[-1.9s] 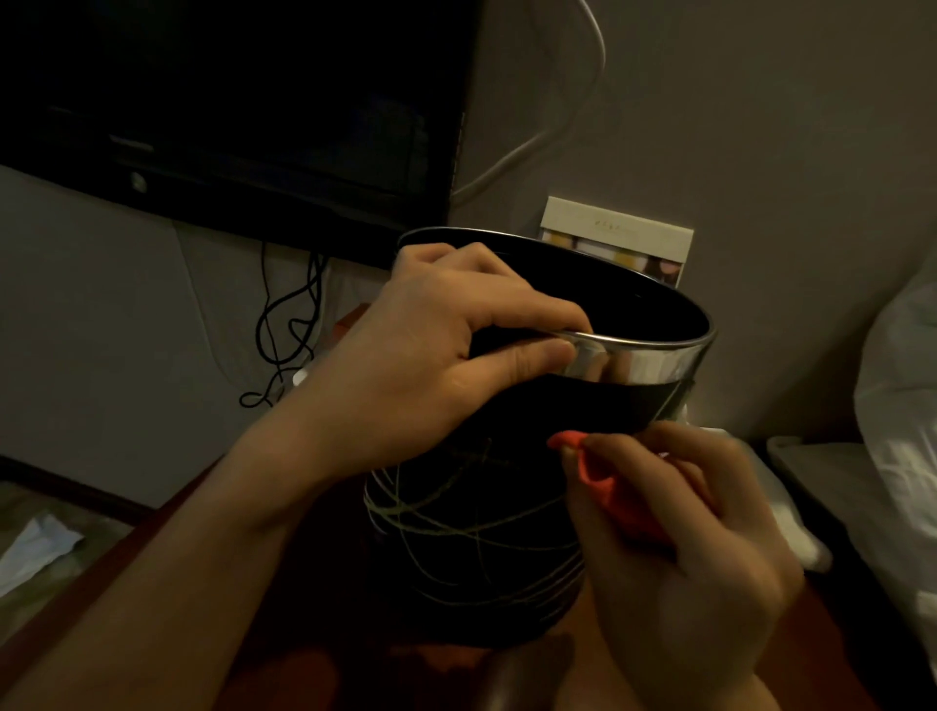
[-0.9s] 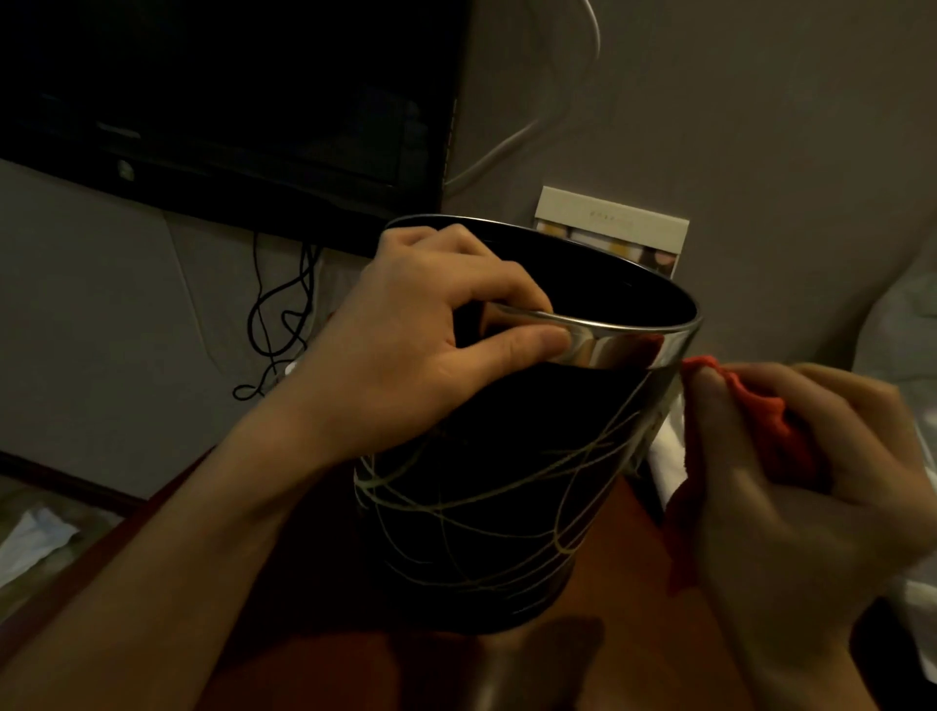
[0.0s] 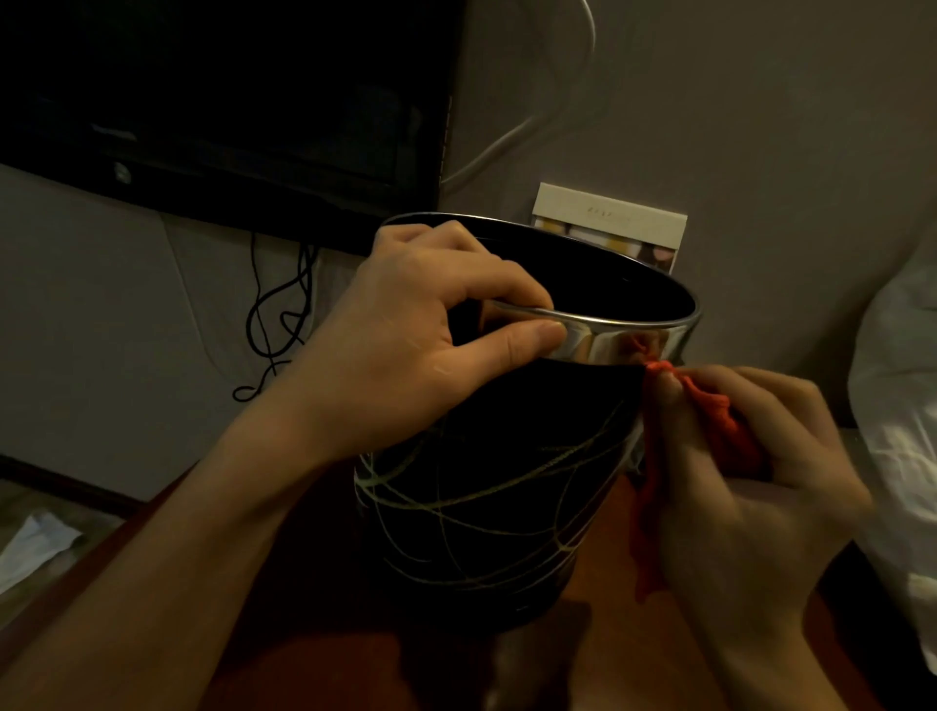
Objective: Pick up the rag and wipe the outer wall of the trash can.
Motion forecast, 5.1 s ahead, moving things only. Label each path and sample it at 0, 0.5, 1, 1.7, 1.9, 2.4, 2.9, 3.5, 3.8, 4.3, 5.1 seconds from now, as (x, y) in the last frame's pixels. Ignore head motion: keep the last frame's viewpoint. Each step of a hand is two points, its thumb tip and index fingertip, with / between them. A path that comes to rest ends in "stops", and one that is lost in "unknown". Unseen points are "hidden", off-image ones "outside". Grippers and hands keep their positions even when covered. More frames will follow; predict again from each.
red cloth rag: (710, 432) (652, 456) (674, 450) (653, 465) (595, 491) (616, 472) (676, 453) (600, 482) (669, 460) (598, 483) (634, 469)
left hand: (567, 333)/(568, 316) (597, 350)/(595, 329) (579, 347)/(587, 315) (571, 341)/(578, 313) (570, 341)/(577, 313) (572, 337)/(575, 313) (551, 339)/(563, 304) (573, 348)/(580, 301) (558, 332)/(550, 301) (578, 342)/(575, 303) (582, 353)/(577, 312)
right hand: (672, 379)/(684, 372) (634, 402)/(647, 383) (645, 405)/(644, 392) (612, 426)/(620, 417) (569, 445)/(582, 432) (574, 438)/(584, 415) (631, 406)/(650, 389) (567, 441)/(580, 421) (625, 414)/(637, 396) (548, 459)/(568, 430) (602, 426)/(614, 410)

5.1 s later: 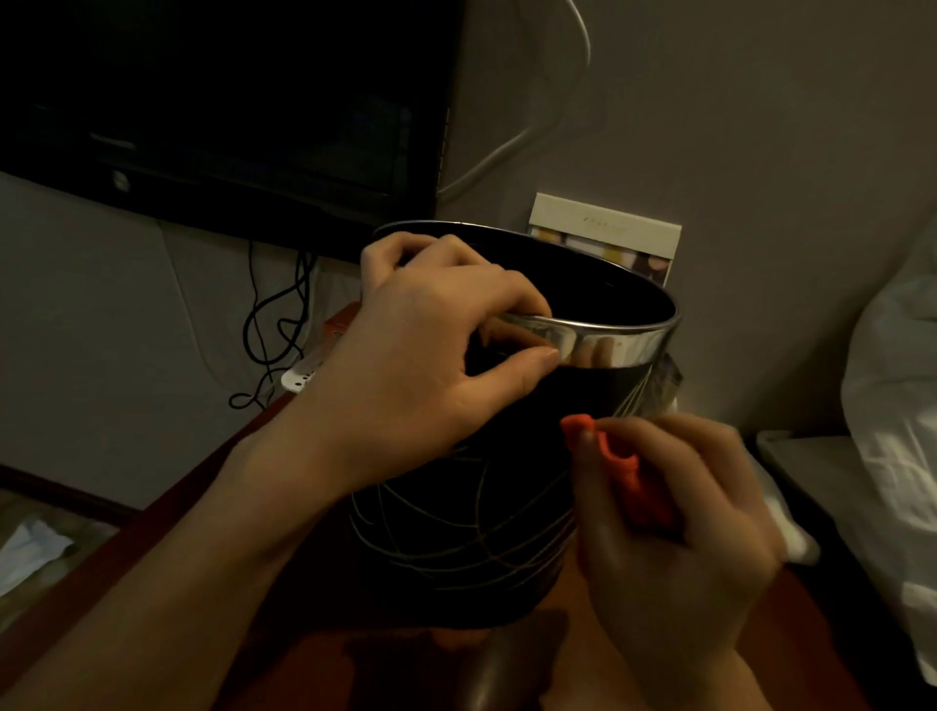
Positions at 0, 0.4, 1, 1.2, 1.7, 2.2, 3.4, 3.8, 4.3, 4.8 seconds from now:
black trash can with chrome rim: (493, 425) (496, 426) (495, 425) (502, 429) stops
red cloth rag: (630, 479) (667, 468) (598, 492) (583, 498) (715, 451) (687, 450) (614, 483) (626, 480) (659, 464) (713, 458)
left hand: (577, 365)/(572, 325) (565, 340)/(564, 316) (555, 334)/(555, 312) (597, 347)/(589, 318) (577, 337)/(573, 322) (578, 336)/(575, 322) (573, 334)/(569, 322) (562, 329)/(560, 313) (577, 334)/(572, 321) (567, 352)/(553, 321)
right hand: (597, 437)/(609, 420) (625, 425)/(637, 408) (566, 451)/(575, 434) (548, 460)/(558, 440) (686, 391)/(697, 381) (634, 404)/(643, 384) (600, 435)/(611, 422) (598, 438)/(609, 425) (620, 429)/(625, 417) (666, 407)/(682, 399)

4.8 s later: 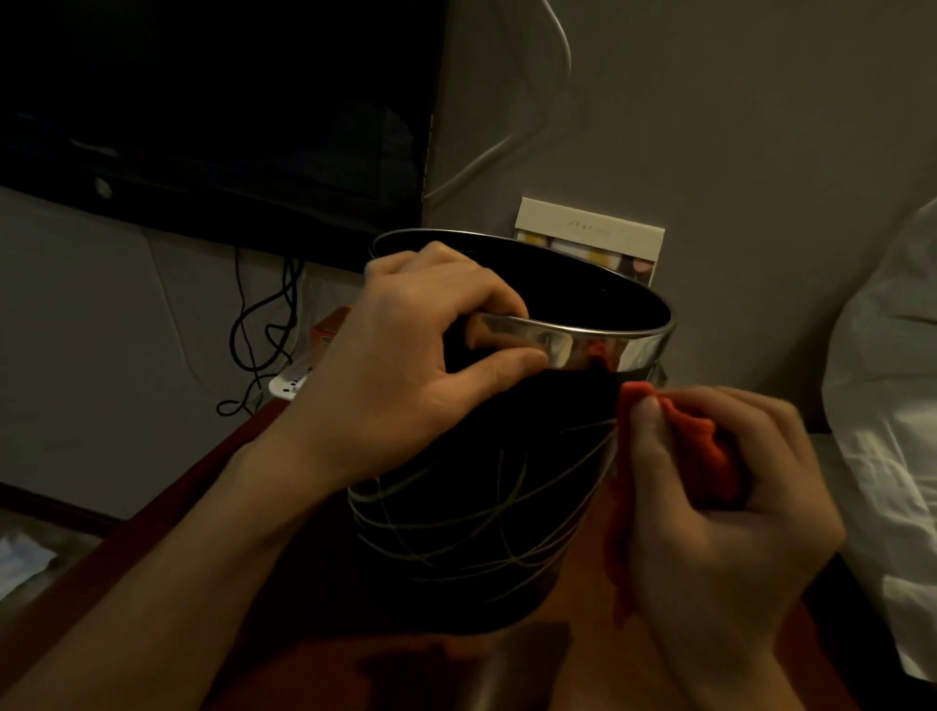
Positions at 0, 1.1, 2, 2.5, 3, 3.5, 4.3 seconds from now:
black trash can with chrome rim: (489, 431) (490, 432) (490, 430) (492, 433) (508, 443) stops
red cloth rag: (690, 457) (601, 482) (639, 464) (577, 487) (677, 452) (652, 456) (642, 460)
left hand: (546, 355)/(532, 326) (556, 347)/(549, 322) (555, 350)/(555, 313) (566, 345)/(568, 320) (565, 341)/(581, 336) (569, 342)/(581, 336) (561, 340)/(573, 337)
right hand: (645, 408)/(660, 400) (563, 444)/(571, 434) (589, 432)/(601, 416) (549, 449)/(558, 429) (632, 402)/(661, 387) (605, 409)/(619, 398) (598, 415)/(614, 401)

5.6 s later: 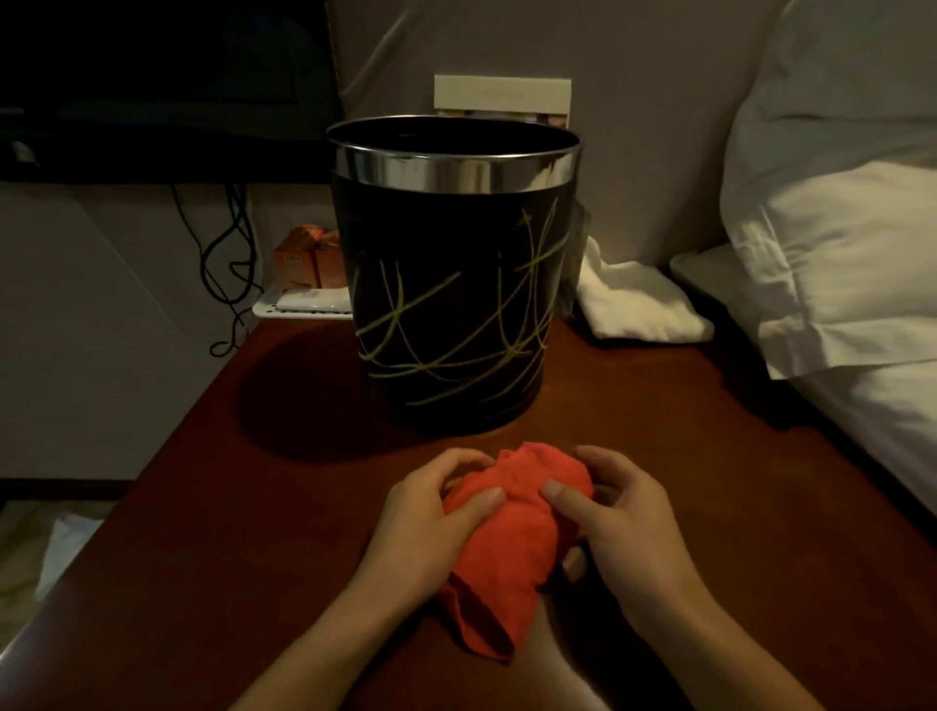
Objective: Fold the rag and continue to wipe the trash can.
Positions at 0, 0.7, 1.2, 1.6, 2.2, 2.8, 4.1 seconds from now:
red cloth rag: (512, 535) (489, 533) (487, 502) (485, 514) (486, 540) (501, 517) (595, 337)
left hand: (505, 494)/(503, 460) (465, 521)/(458, 472) (433, 445)/(423, 434) (423, 465)/(422, 438) (473, 521)/(457, 488) (450, 479)/(458, 460) (547, 321)/(508, 277)
right hand: (541, 483)/(558, 451) (519, 509)/(534, 491) (543, 446)/(538, 442) (545, 442)/(553, 428) (496, 515)/(515, 495) (527, 496)/(532, 487) (593, 296)/(591, 290)

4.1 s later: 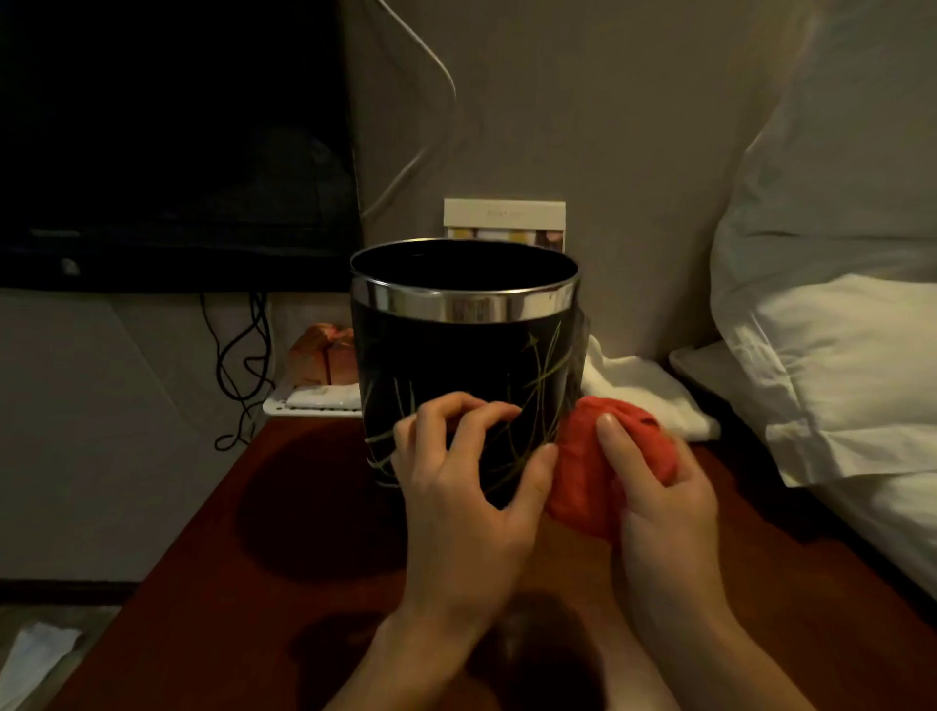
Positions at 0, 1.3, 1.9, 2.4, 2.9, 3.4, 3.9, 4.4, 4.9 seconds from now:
red cloth rag: (606, 462) (582, 351) (571, 355) (551, 378) (614, 333) (569, 353) (534, 390) (567, 364) (523, 406)
left hand: (559, 451)/(519, 404) (510, 299)/(499, 284) (512, 298)/(505, 288) (499, 297)/(495, 280) (511, 303)/(509, 288) (504, 304)/(502, 287) stops
right hand: (603, 425)/(599, 411) (536, 347)/(552, 330) (532, 345)/(549, 329) (509, 377)/(526, 348) (578, 315)/(597, 303) (528, 345)/(542, 331) (504, 376)/(519, 357) (527, 359)/(545, 340) (498, 391)/(510, 368)

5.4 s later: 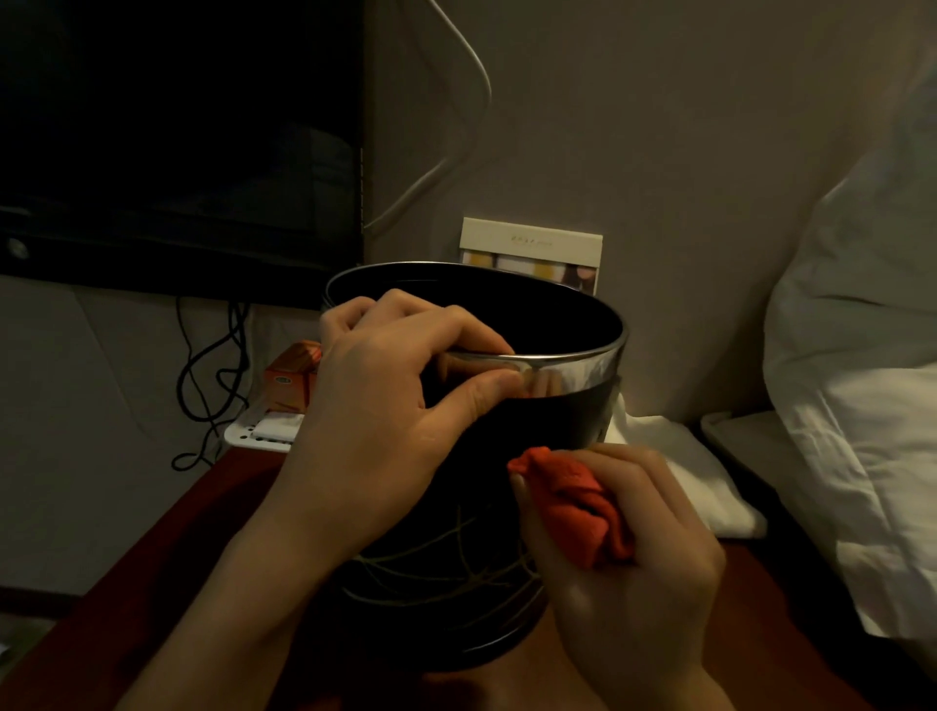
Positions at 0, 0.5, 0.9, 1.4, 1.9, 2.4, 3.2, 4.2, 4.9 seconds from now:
red cloth rag: (574, 506) (568, 503) (573, 502) (592, 490) (576, 503) (539, 523) (559, 512) (601, 475) (572, 499)
left hand: (532, 388)/(525, 358) (528, 384)/(525, 364) (522, 385)/(522, 360) (523, 384)/(520, 364) (523, 387)/(519, 367) (530, 378)/(531, 360) (524, 366)/(536, 343) (511, 367)/(521, 354) (501, 377)/(516, 340)
right hand: (521, 489)/(545, 463) (528, 478)/(547, 451) (523, 482)/(543, 453) (545, 468)/(565, 444) (516, 490)/(538, 461) (495, 500)/(514, 473) (515, 482)/(534, 465) (546, 464)/(566, 450) (517, 494)/(539, 472)

